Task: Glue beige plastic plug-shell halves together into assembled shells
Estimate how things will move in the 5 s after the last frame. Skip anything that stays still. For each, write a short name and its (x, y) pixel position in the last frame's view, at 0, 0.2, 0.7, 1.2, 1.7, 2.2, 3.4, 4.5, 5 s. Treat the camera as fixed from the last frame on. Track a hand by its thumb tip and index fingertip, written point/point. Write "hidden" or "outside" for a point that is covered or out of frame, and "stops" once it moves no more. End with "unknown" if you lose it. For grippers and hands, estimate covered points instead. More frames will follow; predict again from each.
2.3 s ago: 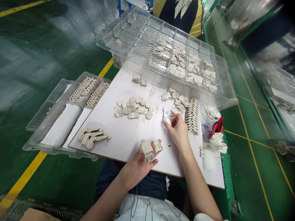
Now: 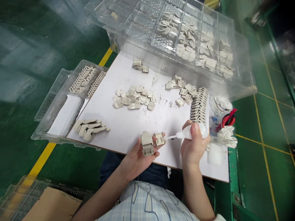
small white glue bottle: (191, 132) (192, 132) (174, 120) (167, 124) stops
thin metal rod: hidden hidden hidden (240, 140) (217, 143) (188, 147) (244, 154) (225, 146) (225, 146)
beige angled plug-shell body: (147, 144) (147, 144) (147, 144) (154, 147) (161, 144) (161, 144) (165, 152) (157, 145) (157, 147)
small beige slotted shell half: (159, 139) (159, 139) (159, 139) (167, 143) (171, 142) (171, 141) (177, 148) (167, 149) (166, 150)
left hand: (141, 135)/(153, 138) (141, 135)/(153, 139) (141, 135)/(152, 136) (150, 136)/(158, 136) (155, 137)/(164, 135) (155, 135)/(164, 136) (160, 141)/(169, 144) (163, 150)/(161, 140) (167, 153)/(163, 142)
right hand: (194, 123)/(189, 138) (192, 123)/(188, 137) (172, 122)/(170, 118) (243, 135)/(253, 136) unknown

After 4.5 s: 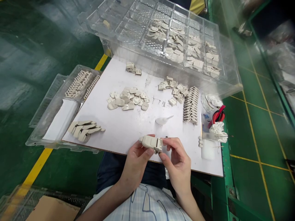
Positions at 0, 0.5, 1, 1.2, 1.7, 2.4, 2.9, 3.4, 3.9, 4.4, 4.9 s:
beige angled plug-shell body: (149, 142) (149, 144) (158, 141) (162, 141) (158, 145) (158, 146) (153, 146) (157, 149) (126, 155) (93, 141) (92, 138)
small beige slotted shell half: (159, 145) (158, 147) (161, 151) (158, 154) (154, 156) (156, 159) (151, 158) (154, 160) (115, 150) (83, 148) (84, 146)
left hand: (154, 145)/(153, 137) (158, 149)/(155, 139) (158, 152)/(158, 147) (158, 156)/(163, 151) (151, 150)/(157, 154) (153, 155)/(155, 156) (145, 149)/(149, 155) (149, 153)/(155, 158) (121, 151)/(122, 142) (93, 141)/(88, 139) (102, 144)/(91, 141)
right hand: (159, 151)/(161, 141) (157, 153)/(157, 142) (158, 153)/(159, 145) (160, 153)/(158, 144) (152, 156)/(154, 147) (153, 158)/(155, 150) (152, 158)/(149, 149) (155, 159)/(149, 150) (142, 156)/(142, 137) (148, 151)/(146, 138) (196, 137)/(196, 134)

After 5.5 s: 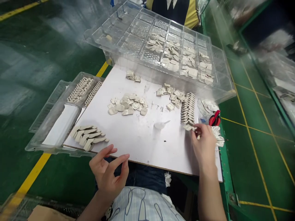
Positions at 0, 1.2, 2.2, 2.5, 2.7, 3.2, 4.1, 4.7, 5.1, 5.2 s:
small white glue bottle: (159, 126) (188, 132) (179, 144) (179, 144) (180, 145) (180, 147) (181, 148) (169, 120) stops
beige angled plug-shell body: (189, 128) (149, 150) (150, 149) (150, 149) (150, 149) (150, 149) (150, 148) (148, 151) (142, 158) (137, 160)
left hand: (123, 157)/(128, 157) (145, 145)/(155, 144) (146, 144)/(156, 145) (146, 143)/(156, 145) (145, 143)/(155, 144) (146, 144)/(155, 144) (146, 143)/(154, 143) (145, 146)/(154, 143) (135, 156)/(148, 150) (130, 158)/(144, 152)
right hand: (195, 133)/(195, 129) (191, 130)/(185, 128) (177, 134)/(176, 150) (177, 134)/(176, 150) (179, 135)/(178, 150) (181, 137)/(179, 152) (181, 138)/(181, 153) (166, 121)/(168, 121) (146, 121)/(146, 116) (142, 117)/(142, 111)

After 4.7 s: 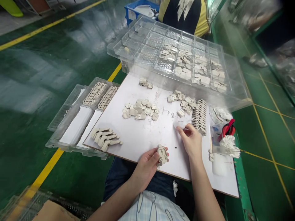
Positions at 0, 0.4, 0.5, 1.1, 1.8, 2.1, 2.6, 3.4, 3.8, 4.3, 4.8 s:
thin metal rod: hidden hidden hidden (231, 158) (232, 155) (240, 159) (186, 148) (229, 154) (224, 154) stops
beige angled plug-shell body: (162, 155) (156, 162) (152, 164) (159, 175) (162, 158) (161, 157) (161, 157) (159, 157) (159, 158) (171, 172) (167, 173)
flat rounded beige shell half: (155, 117) (155, 117) (156, 118) (168, 166) (169, 152) (169, 152) (169, 153) (166, 151) (167, 152) (175, 158) (174, 160)
left hand: (160, 151)/(167, 148) (150, 159)/(161, 155) (146, 161)/(157, 156) (153, 169)/(165, 172) (156, 151)/(166, 152) (156, 151)/(166, 151) (156, 151)/(166, 151) (154, 149)/(163, 149) (153, 149)/(163, 149) (166, 171)/(177, 169) (162, 172)/(175, 170)
right hand: (178, 127)/(179, 127) (158, 126)/(158, 121) (154, 121)/(154, 116) (171, 161)/(166, 167) (247, 145)/(245, 151) (256, 154)/(244, 163) (206, 142)/(200, 150) (268, 159)/(255, 166) (284, 159)/(275, 165) (182, 156)/(177, 162) (181, 157)/(171, 157)

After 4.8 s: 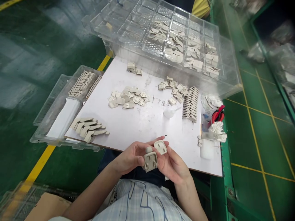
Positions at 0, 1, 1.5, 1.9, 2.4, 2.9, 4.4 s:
beige angled plug-shell body: (150, 160) (149, 140) (151, 138) (155, 141) (155, 141) (155, 140) (153, 143)
flat rounded beige shell half: (160, 147) (153, 141) (153, 142) (155, 143) (155, 142) (155, 142) (154, 144)
left hand: (144, 160)/(159, 157) (152, 142)/(154, 135) (153, 140)/(158, 140) (156, 143)/(156, 141) (153, 142)/(154, 147) (151, 142)/(152, 146) (150, 139)/(151, 148)
right hand: (167, 144)/(158, 145) (155, 147)/(153, 141) (156, 146)/(156, 142) (157, 144)/(157, 143) (156, 144)/(156, 144) (155, 143)/(155, 145) (154, 146)/(155, 149)

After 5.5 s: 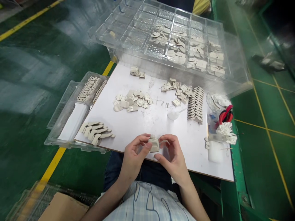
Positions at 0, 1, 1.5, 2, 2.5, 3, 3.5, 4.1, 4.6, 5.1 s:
small white glue bottle: (173, 116) (173, 116) (173, 116) (173, 116) (185, 116) (200, 130) (189, 134) (192, 133) (201, 127) (173, 127)
beige angled plug-shell body: (154, 144) (138, 130) (139, 131) (151, 172) (148, 141) (146, 139) (146, 140) (147, 139) (146, 139) (149, 140)
flat rounded beige shell half: (154, 145) (138, 131) (139, 131) (150, 174) (149, 141) (146, 138) (147, 139) (147, 138) (147, 138) (149, 137)
small beige slotted shell half: hidden (169, 87) (181, 91) (162, 168) (159, 138) (157, 135) (157, 135) (157, 136) (157, 135) (161, 136)
left hand: (152, 142)/(151, 143) (135, 130)/(141, 125) (134, 131)/(143, 127) (148, 187)/(162, 172) (142, 137)/(153, 135) (141, 135)/(153, 133) (141, 135)/(153, 133) (141, 136)/(153, 133) (141, 136)/(152, 133) (144, 131)/(153, 132)
right hand: (155, 151)/(158, 143) (168, 90)/(166, 82) (176, 94)/(174, 96) (161, 174)/(159, 175) (178, 115)/(181, 117) (208, 118)/(197, 128) (187, 123)/(185, 139) (191, 122)/(188, 138) (210, 119)/(194, 131) (174, 129)/(176, 123)

